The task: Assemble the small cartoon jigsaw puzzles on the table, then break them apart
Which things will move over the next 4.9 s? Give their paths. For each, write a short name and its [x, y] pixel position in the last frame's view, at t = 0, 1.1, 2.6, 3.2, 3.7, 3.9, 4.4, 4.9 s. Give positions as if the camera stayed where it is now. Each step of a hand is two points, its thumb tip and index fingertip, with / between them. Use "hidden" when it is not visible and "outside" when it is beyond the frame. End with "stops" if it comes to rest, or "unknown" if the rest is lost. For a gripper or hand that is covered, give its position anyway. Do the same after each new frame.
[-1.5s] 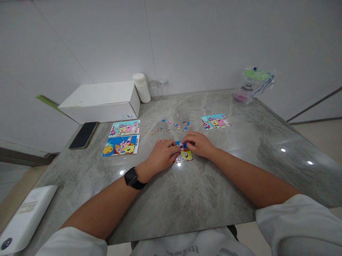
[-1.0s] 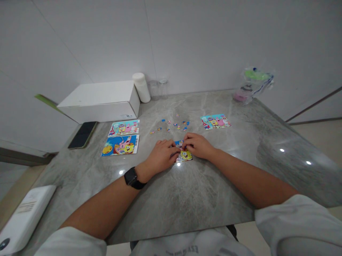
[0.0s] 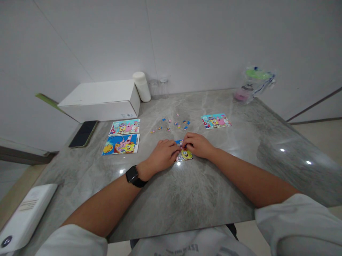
small orange-pink puzzle piece: hidden hidden [173, 139] [176, 142] [176, 142] [176, 143] [180, 144] [180, 147]
left hand: [179, 152]/[182, 152] [145, 125]/[147, 122] [172, 140]/[174, 140] [174, 142]/[174, 145] [174, 141]/[173, 144] [174, 142]/[174, 145] [177, 151]/[178, 146] [178, 153]/[178, 149]
right hand: [188, 145]/[182, 149] [190, 141]/[181, 137] [181, 142]/[183, 146] [180, 143]/[181, 148] [180, 145]/[180, 147] stops

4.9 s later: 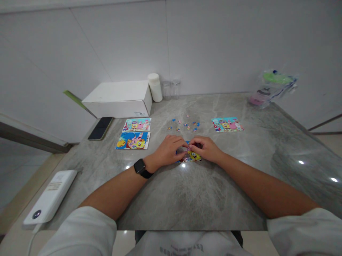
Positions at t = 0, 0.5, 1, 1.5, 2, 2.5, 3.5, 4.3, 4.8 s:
left hand: [187, 153]/[187, 149] [186, 156]/[186, 152] [185, 152]/[186, 149] [185, 147]/[184, 146] [184, 146]/[183, 147] [184, 144]/[183, 146] [183, 148]/[183, 151] [186, 150]/[185, 153] [187, 151]/[186, 154]

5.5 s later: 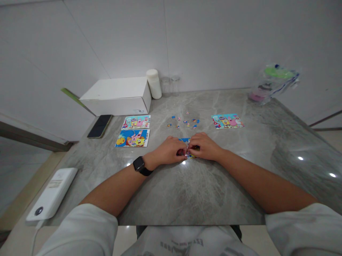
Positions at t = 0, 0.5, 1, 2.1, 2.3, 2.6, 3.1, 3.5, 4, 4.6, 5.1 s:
small orange-pink puzzle piece: [188, 149] [188, 148] [189, 145] [188, 146] [187, 146] [188, 146] [189, 148] [204, 136] stops
left hand: [187, 158]/[184, 156] [187, 158]/[185, 155] [187, 158]/[186, 153] [187, 158]/[183, 151] [187, 159]/[184, 151] [187, 159]/[184, 151] [187, 159]/[184, 151] [187, 158]/[186, 150] [186, 158]/[185, 161] [175, 135]/[178, 135] [164, 130]/[166, 125]
right hand: [189, 151]/[191, 151] [189, 149]/[190, 149] [190, 142]/[191, 144] [192, 148]/[188, 150] [191, 149]/[188, 150] [191, 149]/[188, 150] [191, 148]/[189, 149] [206, 134]/[204, 135] [205, 132]/[204, 133] [208, 124]/[206, 124] [200, 119]/[199, 117]

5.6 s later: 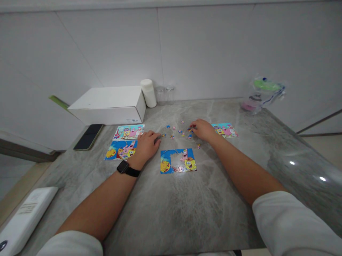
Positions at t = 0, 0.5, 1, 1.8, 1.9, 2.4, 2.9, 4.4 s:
small yellow-blue puzzle piece: [161, 136] [161, 137] [161, 138] [168, 143] [169, 144] [165, 143] [164, 142] hidden
small dark multicolored puzzle piece: hidden hidden hidden hidden hidden hidden [193, 133] [187, 138]
left hand: [160, 140]/[161, 136] [159, 140]/[161, 139] [159, 140]/[159, 139] [166, 142]/[168, 141] [168, 144]/[169, 141] [163, 142]/[165, 140] [163, 141]/[163, 140] [166, 141]/[167, 130]
right hand: [192, 129]/[190, 128] [193, 130]/[190, 130] [192, 128]/[190, 129] [183, 131]/[178, 126] [182, 131]/[176, 127] [199, 131]/[195, 127] [195, 134]/[191, 132] [186, 139]/[186, 142]

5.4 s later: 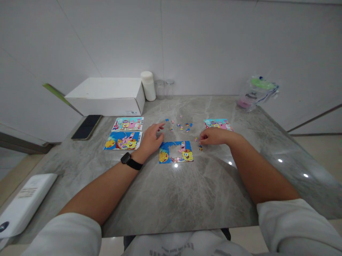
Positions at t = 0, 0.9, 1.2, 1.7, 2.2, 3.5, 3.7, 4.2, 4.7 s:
small blue-red puzzle piece: hidden hidden hidden [188, 125] [186, 126] [174, 138] [172, 148] [170, 151] [170, 151]
left hand: [162, 134]/[165, 125] [164, 134]/[165, 127] [163, 133]/[165, 127] [159, 128]/[161, 121] [154, 139]/[158, 131] [162, 155]/[165, 150] [166, 158]/[166, 154] [167, 161]/[166, 156] [168, 162]/[167, 155]
right hand: [199, 145]/[204, 145] [197, 128]/[191, 125] [196, 128]/[192, 126] [189, 124]/[188, 123] [188, 124]/[187, 124] [175, 140]/[174, 139] [173, 148]/[172, 148] [173, 151]/[171, 152] [172, 151]/[170, 152]

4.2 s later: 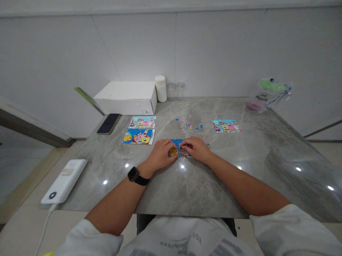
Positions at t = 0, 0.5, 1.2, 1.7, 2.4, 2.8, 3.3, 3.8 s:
left hand: [177, 156]/[176, 151] [178, 157]/[177, 150] [178, 157]/[177, 151] [178, 157]/[177, 151] [178, 157]/[179, 153] [178, 157]/[178, 152] [171, 152]/[173, 144] [173, 154]/[174, 145]
right hand: [183, 147]/[180, 148] [181, 147]/[180, 149] [182, 150]/[180, 151] [182, 150]/[180, 151] [184, 143]/[182, 141] [192, 138]/[190, 137] [200, 153]/[197, 147] [198, 155]/[195, 147]

